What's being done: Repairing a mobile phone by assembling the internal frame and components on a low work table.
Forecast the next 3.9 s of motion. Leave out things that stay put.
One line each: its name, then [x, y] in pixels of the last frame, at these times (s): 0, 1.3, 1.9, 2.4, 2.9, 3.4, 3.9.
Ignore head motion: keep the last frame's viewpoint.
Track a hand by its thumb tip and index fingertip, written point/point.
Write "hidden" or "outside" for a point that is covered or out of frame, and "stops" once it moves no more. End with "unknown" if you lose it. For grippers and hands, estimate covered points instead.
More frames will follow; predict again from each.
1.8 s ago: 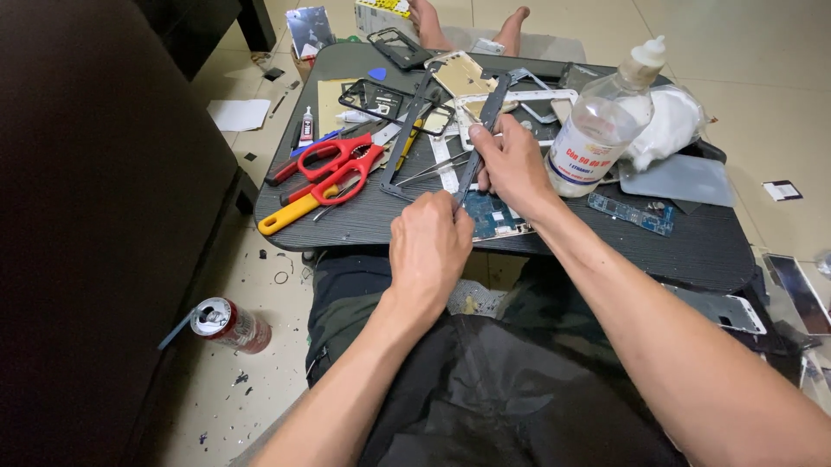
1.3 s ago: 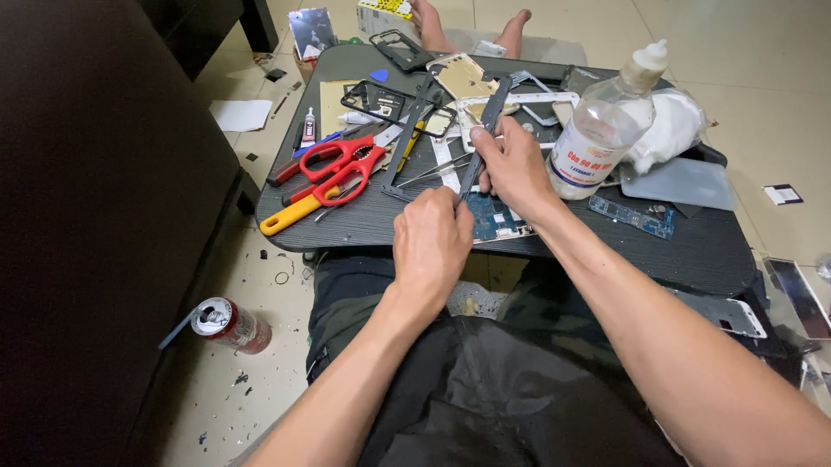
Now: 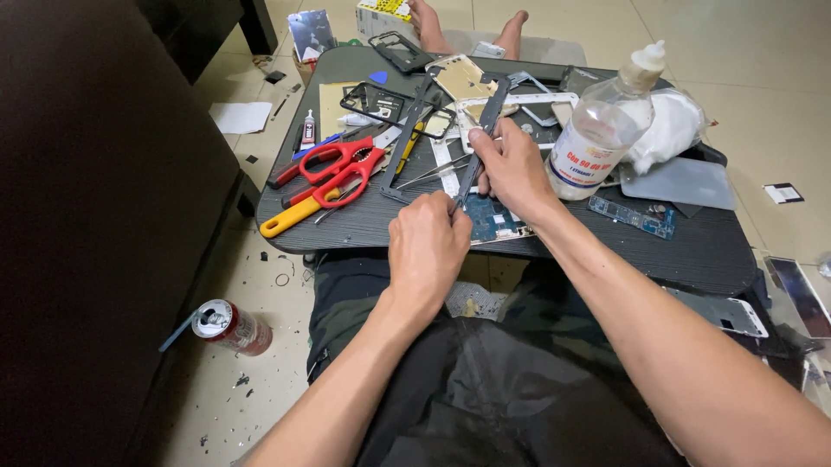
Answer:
metal tweezers: [434, 171] [434, 171] [434, 171] [434, 185] [435, 198] [437, 228] [441, 233]
left hand: [454, 214]/[452, 216] [457, 197]/[454, 198] [432, 157]/[413, 138] [432, 171]/[429, 167] [435, 194]/[435, 192] [444, 228]/[443, 216] [445, 237]/[442, 219]

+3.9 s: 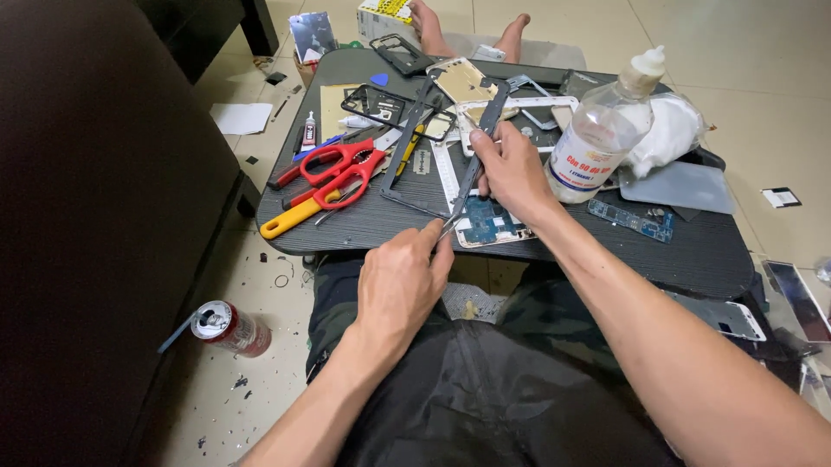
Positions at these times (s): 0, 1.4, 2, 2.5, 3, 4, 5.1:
left hand: [444, 239]/[441, 221] [441, 246]/[451, 214] [443, 251]/[453, 219] [449, 236]/[458, 203] [443, 251]/[453, 218] stops

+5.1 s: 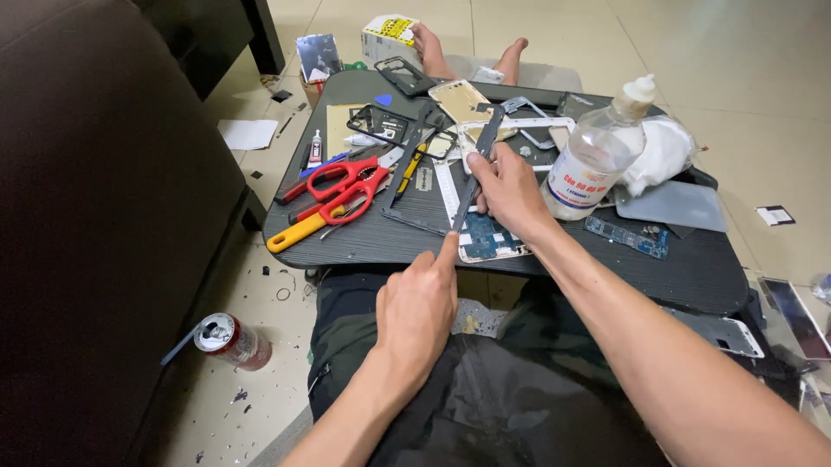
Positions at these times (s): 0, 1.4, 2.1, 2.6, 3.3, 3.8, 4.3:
black plastic phone frame: [444, 161] [442, 163] [465, 162] [452, 143] [367, 139] stops
metal tweezers: hidden hidden [411, 203] [390, 198] [361, 186] [334, 169] [363, 171]
left hand: [444, 265]/[452, 233] [444, 230]/[444, 213] [402, 218]/[405, 181] [385, 220]/[388, 199] [380, 193]/[382, 214] [355, 175]/[361, 190] [356, 176]/[371, 201]
right hand: [472, 156]/[477, 173] [471, 155]/[474, 175] [496, 142]/[491, 162] [491, 147]/[486, 149] [452, 184]/[460, 178] [456, 225]/[467, 204] [474, 188]/[481, 163]

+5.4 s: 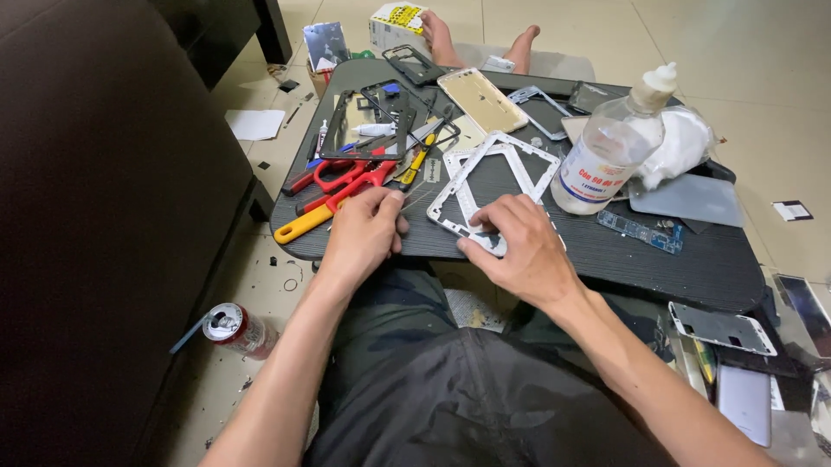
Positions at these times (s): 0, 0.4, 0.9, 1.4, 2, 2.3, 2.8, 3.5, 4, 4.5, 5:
white plastic phone frame: [493, 192] [506, 173] [496, 184] [498, 179] [495, 183] [497, 155] [487, 146] [447, 158] stops
metal tweezers: [405, 204] [406, 206] [416, 220] [434, 230] [424, 227] [448, 237] [456, 231] [444, 221] [448, 225] [450, 228] [455, 227]
left hand: [397, 197]/[410, 210] [416, 211]/[414, 198] [421, 223]/[426, 215] [431, 240]/[429, 236] [425, 233]/[418, 232] [446, 244]/[440, 244] [453, 239]/[453, 225] [441, 228]/[442, 217] [446, 231]/[443, 231] [448, 231]/[448, 231] [451, 235]/[452, 234]
right hand: [467, 239]/[474, 227] [479, 220]/[470, 212] [460, 231]/[466, 216] [463, 228]/[460, 221] [494, 225]/[536, 193] [495, 200]/[526, 174] [506, 199]/[504, 201] [493, 200]/[510, 204] stops

